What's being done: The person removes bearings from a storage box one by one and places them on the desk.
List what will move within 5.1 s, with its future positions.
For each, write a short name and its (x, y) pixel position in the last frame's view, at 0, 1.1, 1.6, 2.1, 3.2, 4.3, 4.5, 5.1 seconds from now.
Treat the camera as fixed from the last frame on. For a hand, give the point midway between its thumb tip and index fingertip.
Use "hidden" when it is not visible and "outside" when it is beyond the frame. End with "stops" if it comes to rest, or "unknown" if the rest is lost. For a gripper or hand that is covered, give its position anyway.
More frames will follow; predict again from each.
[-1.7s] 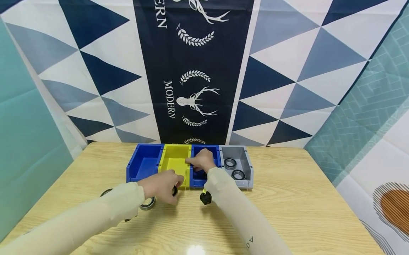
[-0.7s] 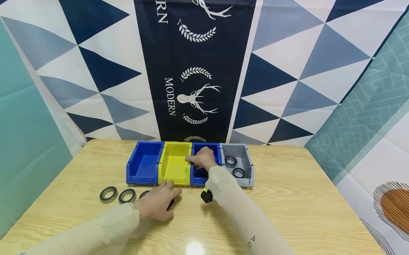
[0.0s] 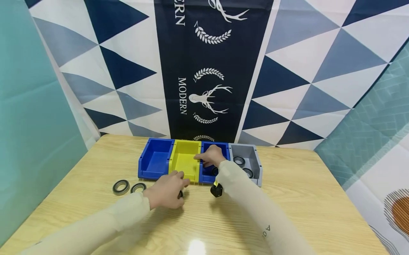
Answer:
black and silver ring bearing: (211, 171) (211, 171) (211, 171) (210, 171) (205, 166) (196, 195) (193, 196) (189, 199)
left hand: (192, 192) (207, 157) stops
right hand: (205, 159) (217, 165) (219, 168) (219, 168) (213, 168) (201, 196) (198, 199) (194, 202)

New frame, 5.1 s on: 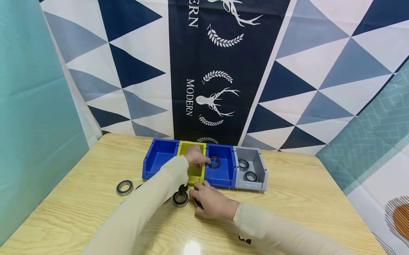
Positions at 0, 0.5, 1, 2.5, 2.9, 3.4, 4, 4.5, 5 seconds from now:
black and silver ring bearing: (215, 162) (215, 162) (215, 162) (215, 162) (215, 162) hidden hidden (220, 172) (215, 159)
right hand: (201, 205) (199, 204) (198, 203) (225, 169) (222, 162) (219, 164) (217, 164) (219, 168) (219, 164)

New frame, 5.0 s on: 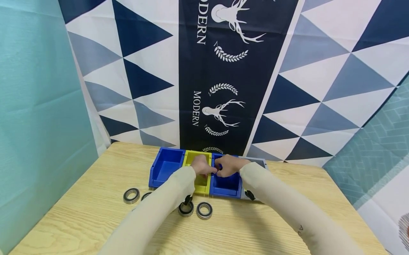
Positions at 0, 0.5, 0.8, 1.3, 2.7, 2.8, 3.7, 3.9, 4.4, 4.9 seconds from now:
black and silver ring bearing: (220, 167) (227, 167) (228, 181) (225, 203) (221, 211) stops
left hand: (219, 171) (219, 170) (220, 171) (220, 170) (220, 170) (220, 170) (235, 160) (244, 167) (251, 175) (251, 177)
right hand: (224, 173) (229, 170) (232, 184) (226, 204) (223, 213) (223, 213) unknown

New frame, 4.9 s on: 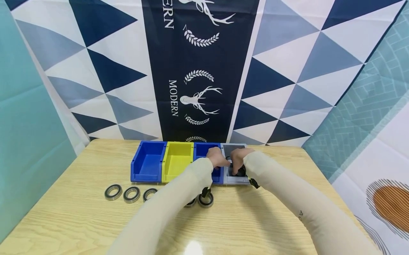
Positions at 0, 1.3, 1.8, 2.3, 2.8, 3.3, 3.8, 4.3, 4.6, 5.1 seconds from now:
black and silver ring bearing: (239, 171) (234, 171) (230, 165) (232, 162) (240, 170) (236, 187) (224, 200) (222, 202) stops
right hand: (241, 170) (239, 170) (234, 166) (237, 164) (244, 171) (240, 189) (227, 200) (225, 203) stops

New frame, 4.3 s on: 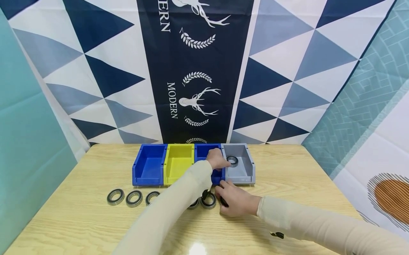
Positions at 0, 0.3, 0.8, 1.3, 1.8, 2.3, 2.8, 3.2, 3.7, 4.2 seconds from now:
right hand: (227, 203) (226, 203) (225, 202) (225, 203) (241, 206) (249, 184) (247, 168) (240, 161) stops

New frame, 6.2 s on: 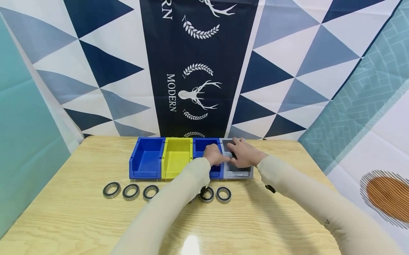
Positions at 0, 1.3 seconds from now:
black and silver ring bearing: (233, 154) (240, 188)
right hand: (236, 154) (245, 189)

